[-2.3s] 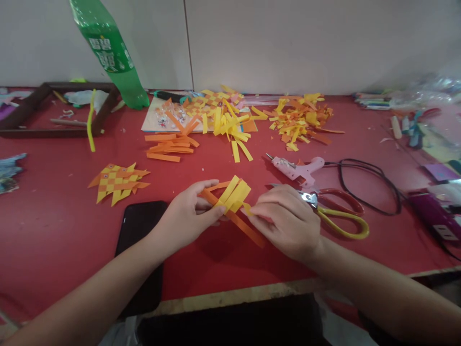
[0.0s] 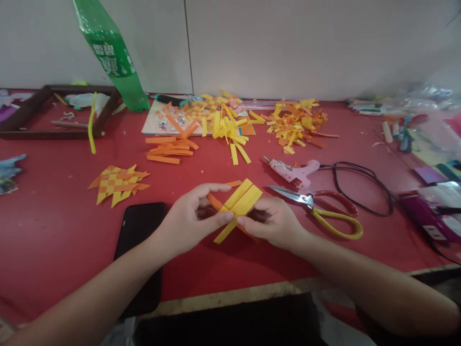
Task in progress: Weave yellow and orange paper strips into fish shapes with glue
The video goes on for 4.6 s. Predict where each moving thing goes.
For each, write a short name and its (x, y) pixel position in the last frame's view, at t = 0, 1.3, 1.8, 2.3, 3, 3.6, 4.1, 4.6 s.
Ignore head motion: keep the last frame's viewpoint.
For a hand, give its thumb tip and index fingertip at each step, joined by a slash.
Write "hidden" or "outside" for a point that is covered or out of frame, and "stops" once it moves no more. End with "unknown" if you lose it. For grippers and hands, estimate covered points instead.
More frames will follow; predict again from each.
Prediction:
woven yellow and orange paper strips: (235, 207) (218, 193) (216, 193) (212, 190) (224, 197) (234, 208) (235, 209) (237, 210)
folded orange paper strip: (231, 185) (232, 222) (236, 224) (244, 222) (249, 198) (243, 213) (247, 217) (247, 221)
left hand: (237, 214)/(226, 191) (218, 200)/(202, 170) (215, 197)/(198, 166) (212, 191)/(194, 164) (223, 201)/(202, 170) (236, 212)/(230, 203) (238, 215)/(235, 212) (234, 207)/(233, 216)
right hand: (237, 220)/(233, 220) (245, 217)/(239, 216) (252, 217)/(247, 221) (247, 216)/(248, 221) (250, 200)/(251, 199) (238, 211)/(247, 212) (238, 209)/(254, 212) (238, 214)/(260, 197)

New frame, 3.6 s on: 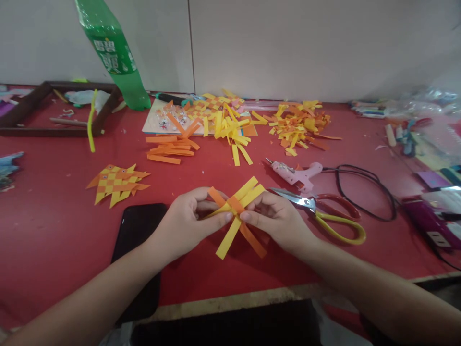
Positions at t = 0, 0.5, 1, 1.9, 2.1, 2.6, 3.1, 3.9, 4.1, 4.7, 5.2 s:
woven yellow and orange paper strips: (235, 210) (236, 212) (239, 213) (236, 219) (236, 221) (245, 208) (240, 221) (236, 231) (236, 235) stops
folded orange paper strip: (244, 216) (248, 221) (248, 225) (243, 222) (243, 224) (253, 210) (247, 231) (234, 239) (232, 254) (230, 250) (229, 250)
left hand: (237, 215)/(232, 206) (240, 218)/(236, 215) (235, 210)/(234, 219) (231, 208)/(221, 222) (233, 210)/(220, 224) (229, 217)/(229, 204) (240, 221)/(231, 222) (240, 231)/(226, 218) (241, 233)/(233, 226) (241, 235)/(232, 235) (241, 236)/(230, 238)
right hand: (239, 214)/(248, 215) (239, 212)/(256, 215) (240, 217)/(261, 200) (239, 218)/(237, 222) (238, 223)/(231, 219) (250, 205)/(244, 201) (243, 225)/(242, 219) (244, 216)/(246, 213) (243, 214)/(249, 219) (248, 211)/(259, 219) (247, 212)/(258, 221)

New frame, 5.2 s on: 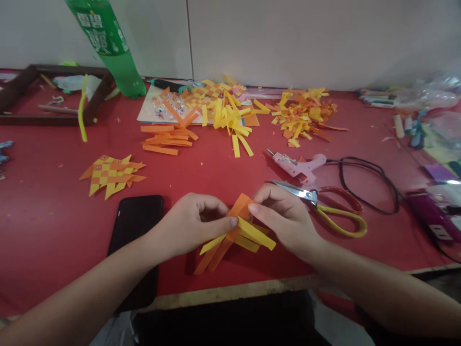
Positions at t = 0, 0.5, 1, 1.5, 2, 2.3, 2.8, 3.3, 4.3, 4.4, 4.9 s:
woven yellow and orange paper strips: (236, 229) (233, 234) (232, 218) (236, 215) (234, 212) (235, 211) (233, 213) (231, 208) (232, 204) (231, 208) (231, 207)
folded orange paper strip: (227, 242) (224, 244) (226, 232) (236, 229) (239, 231) (241, 228) (240, 231) (240, 230) stops
left hand: (240, 228)/(229, 231) (239, 226)/(228, 232) (212, 212)/(226, 207) (218, 216)/(234, 196) (215, 216)/(232, 190) (211, 219)/(226, 205) (205, 216)/(227, 206) (205, 207)/(223, 203) (226, 227)/(236, 219) (226, 220)/(230, 215) (222, 215)/(226, 212)
right hand: (246, 204)/(258, 213) (241, 205)/(249, 197) (244, 193)/(246, 189) (252, 206)/(252, 200) (245, 220)/(251, 218) (246, 214)/(255, 204) (252, 209)/(247, 214) (250, 206)/(239, 209) (243, 208)/(234, 204) (244, 207)/(237, 205) (245, 206)/(248, 198)

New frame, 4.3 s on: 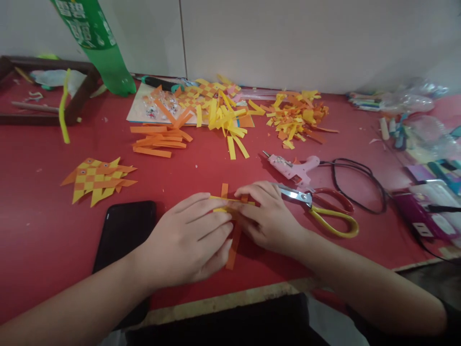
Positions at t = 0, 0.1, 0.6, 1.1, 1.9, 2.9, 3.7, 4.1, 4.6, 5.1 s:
left hand: (223, 234)/(233, 224) (223, 226)/(226, 219) (218, 220)/(222, 216) (224, 221)/(225, 217) (225, 229)/(225, 216) (225, 228)/(226, 215) stops
right hand: (239, 211)/(230, 207) (240, 211)/(233, 209) (242, 210)/(244, 201) (236, 209)/(234, 201) (234, 215)/(228, 207) stops

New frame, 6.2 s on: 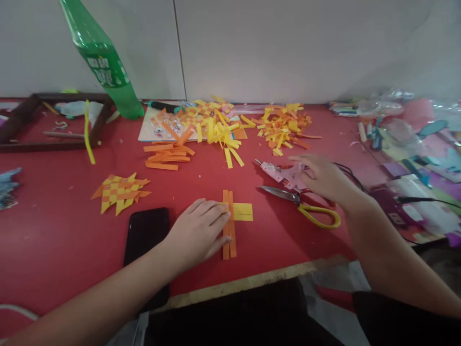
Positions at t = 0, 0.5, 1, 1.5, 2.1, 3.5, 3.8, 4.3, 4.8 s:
pink hot glue gun: (284, 174) (279, 174) (266, 163) (270, 195) (265, 203) (263, 199) (262, 198) stops
left hand: (228, 234)/(229, 215) (233, 240)/(229, 214) (232, 243)/(228, 214) (233, 244)/(228, 212) (232, 243)/(226, 214) stops
right hand: (300, 171)/(286, 162) (293, 174)/(275, 167) (279, 161)/(263, 157) (272, 194)/(264, 188) (269, 203)/(264, 203) (269, 202)/(271, 204) (268, 201)/(275, 203) (268, 201)/(276, 201) (268, 201)/(276, 199)

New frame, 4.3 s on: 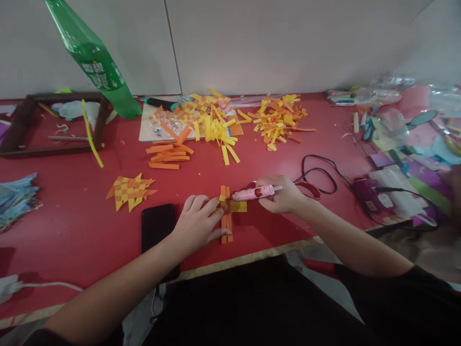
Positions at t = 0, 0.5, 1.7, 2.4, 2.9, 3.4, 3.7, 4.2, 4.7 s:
pink hot glue gun: (255, 192) (253, 192) (250, 193) (259, 193) (285, 172) stops
right hand: (261, 194)/(268, 194) (261, 195)/(267, 194) (259, 194)/(264, 194) (267, 194)/(270, 194) (298, 176)/(281, 169) (263, 204)/(245, 195) (239, 215)/(225, 201) (240, 216)/(226, 204) (236, 212)/(228, 202)

